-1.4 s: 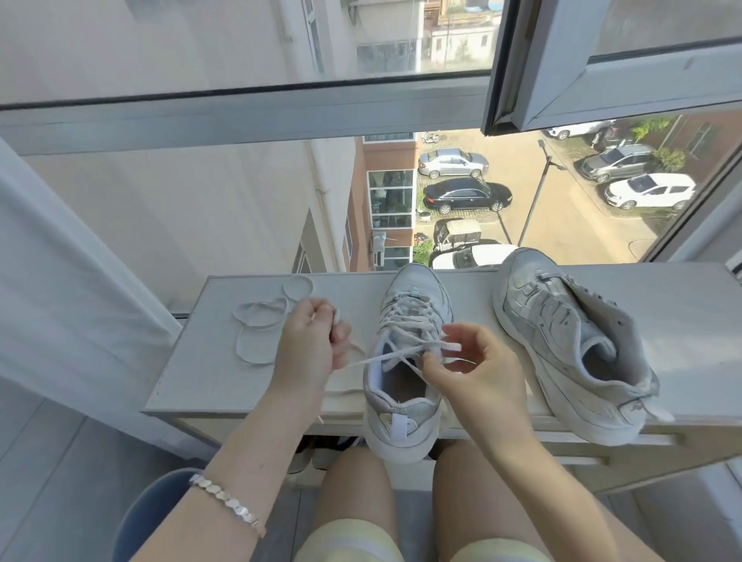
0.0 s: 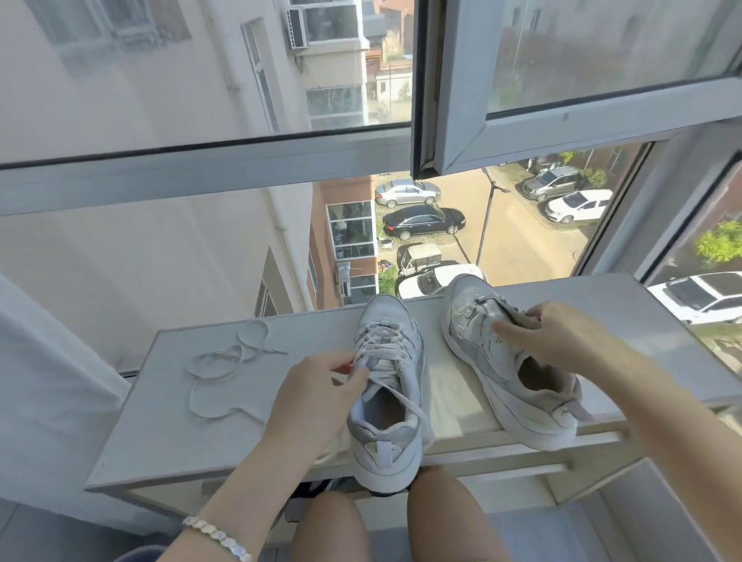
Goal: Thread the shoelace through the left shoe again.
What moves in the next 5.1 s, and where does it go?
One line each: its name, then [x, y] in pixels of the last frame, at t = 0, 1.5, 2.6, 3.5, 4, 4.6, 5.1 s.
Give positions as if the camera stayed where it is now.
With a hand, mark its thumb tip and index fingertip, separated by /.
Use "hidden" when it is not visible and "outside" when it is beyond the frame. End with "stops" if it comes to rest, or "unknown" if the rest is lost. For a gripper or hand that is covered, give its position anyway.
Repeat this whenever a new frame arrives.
white sneaker: [386, 392] [503, 353] stops
white sneaker: [510, 362] [386, 385] [392, 390] [392, 420] stops
white shoelace: [230, 369] [236, 380] [247, 395] stops
white shoelace: [385, 362] [503, 334] stops
left hand: [366, 359]/[369, 375] [277, 411]/[273, 411] [382, 330]/[362, 303] [372, 362]/[373, 334] [363, 360]/[366, 333] stops
right hand: [493, 319]/[527, 332] [415, 347]/[411, 357] [459, 286]/[442, 304] [380, 344]/[388, 336] [398, 326]/[392, 334] [391, 332]/[390, 333] [389, 337]/[388, 338]

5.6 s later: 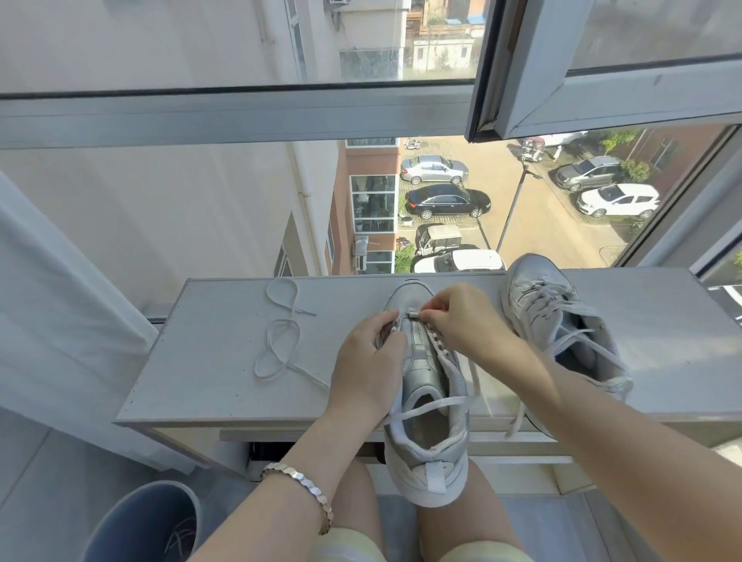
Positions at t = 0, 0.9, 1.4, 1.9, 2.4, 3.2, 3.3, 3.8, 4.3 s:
white shoelace: [288, 353] [287, 353] [288, 353] [288, 353] [361, 415] [338, 392] [330, 389] [343, 396] [340, 346]
left hand: [394, 329]/[402, 302] [397, 330]/[404, 301] [394, 329]/[401, 301] [403, 332]/[403, 302] [410, 322]/[395, 311] [311, 299]/[313, 307] [322, 311]/[322, 321] [406, 307]/[391, 322] [267, 278]/[262, 293]
right hand: [420, 307]/[420, 315] [428, 315]/[418, 311] [406, 317]/[432, 312] [421, 307]/[407, 303] [416, 326]/[411, 303] [415, 326]/[411, 307] stops

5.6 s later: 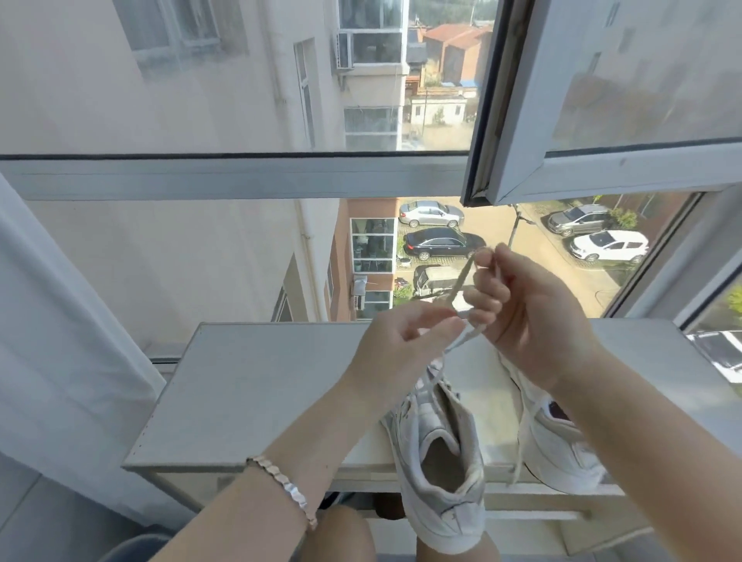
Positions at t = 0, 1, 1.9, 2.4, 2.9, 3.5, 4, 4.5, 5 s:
white shoelace: [460, 295] [444, 341] [448, 363] [462, 383] [434, 379] [428, 396] [437, 379] [447, 389] [447, 388]
left hand: [464, 316]/[471, 312] [424, 296]/[434, 330] [448, 310]/[465, 329] [427, 338]/[412, 318] [423, 362]/[432, 356] [436, 342]/[446, 350] [441, 350]/[436, 343] [444, 358]/[435, 340] [450, 359]/[434, 346]
right hand: [485, 245]/[475, 260] [464, 307]/[452, 330] [434, 308]/[420, 303] [449, 347]/[436, 354] [448, 339]/[427, 337] [432, 366]/[422, 369] [453, 352]/[436, 350] [439, 357]/[439, 356] [440, 345]/[426, 355]

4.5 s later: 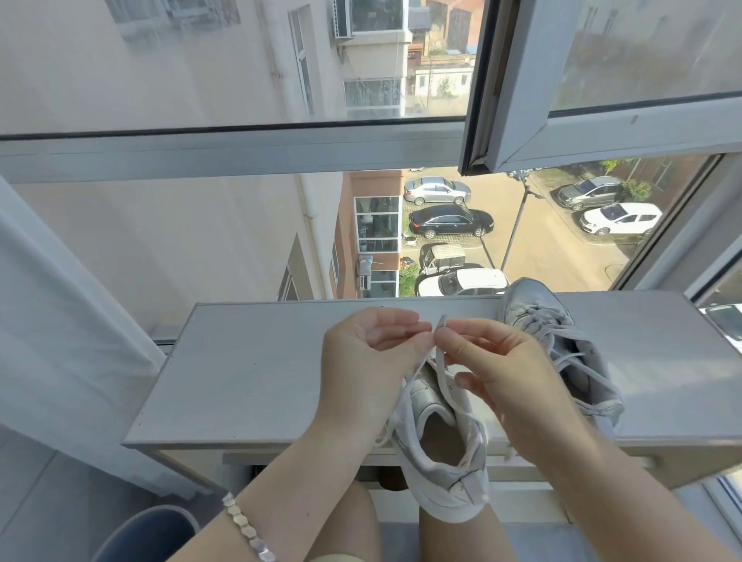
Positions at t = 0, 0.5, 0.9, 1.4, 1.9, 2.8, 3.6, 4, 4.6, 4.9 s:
white shoelace: [439, 365] [441, 364] [440, 322] [445, 281] [422, 310] [428, 286] [461, 261] [512, 265] [476, 200] [459, 242]
left hand: [437, 334]/[427, 315] [443, 335]/[427, 321] [446, 319]/[473, 340] [403, 322]/[424, 348] [412, 245]/[433, 256] [422, 261]/[444, 264] [431, 337]/[421, 307] [427, 337]/[425, 301] [474, 228]/[497, 246] [417, 297]/[430, 321]
right hand: [431, 333]/[431, 331] [433, 320]/[418, 331] [432, 292]/[422, 305] [497, 213]/[492, 219] [404, 267]/[392, 274] [421, 227]/[409, 239] [495, 168]/[487, 177] [558, 162]/[552, 168] [513, 112]/[500, 122] [513, 154]/[509, 156]

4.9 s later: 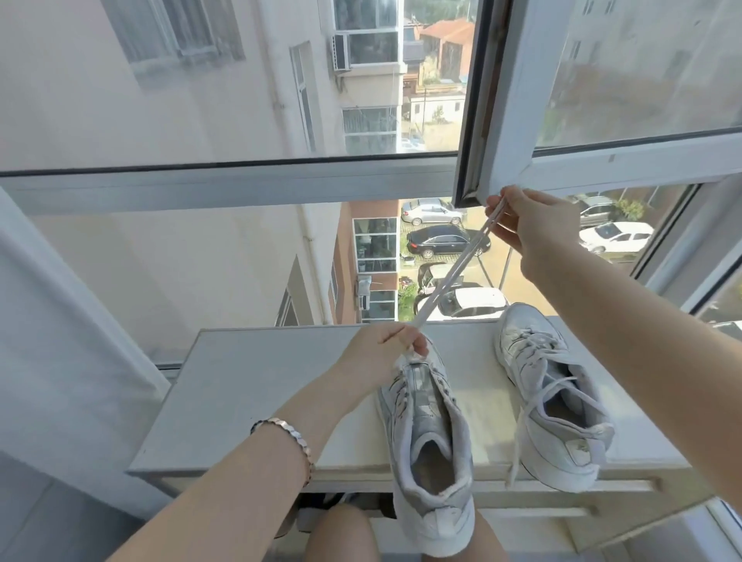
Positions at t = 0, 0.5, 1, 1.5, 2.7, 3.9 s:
white shoelace: [454, 272] [446, 302] [410, 335] [416, 327] [416, 336] [408, 366]
left hand: [415, 325]/[429, 348] [411, 298]/[427, 310] [414, 297]/[431, 309] [414, 365]/[419, 336] [418, 347]/[424, 357] [417, 366]/[416, 353]
right hand: [502, 191]/[498, 194] [477, 277]/[479, 300] [401, 317]/[396, 327] [415, 306]/[408, 326] [415, 320]/[405, 328] [423, 357]/[434, 361]

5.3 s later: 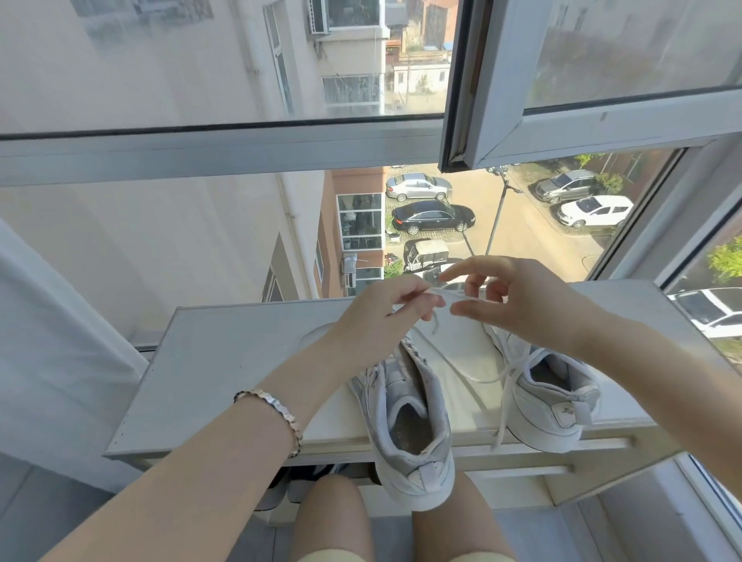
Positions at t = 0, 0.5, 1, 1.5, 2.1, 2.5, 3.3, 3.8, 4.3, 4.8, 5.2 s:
white shoelace: [435, 334] [434, 324] [420, 297] [436, 306] [456, 324] [437, 335] [369, 324] [368, 323] [367, 324] [362, 325] [359, 326]
left hand: [436, 292]/[448, 305] [440, 276]/[460, 272] [354, 275]/[356, 293] [365, 259]/[366, 256] [459, 328]/[471, 329] [458, 314]/[451, 336] [414, 403]/[405, 353] [414, 408]/[404, 352] [413, 408]/[404, 349] [418, 397]/[405, 346] [418, 395]/[410, 352]
right hand: [445, 306]/[436, 285] [454, 283]/[444, 277] [464, 297]/[456, 331] [477, 311]/[489, 345] [455, 249]/[445, 273] [433, 307]/[424, 318] [424, 341]/[428, 333] [417, 336]/[419, 339] [406, 337]/[405, 334] [401, 334]/[406, 337] [400, 346]/[408, 333]

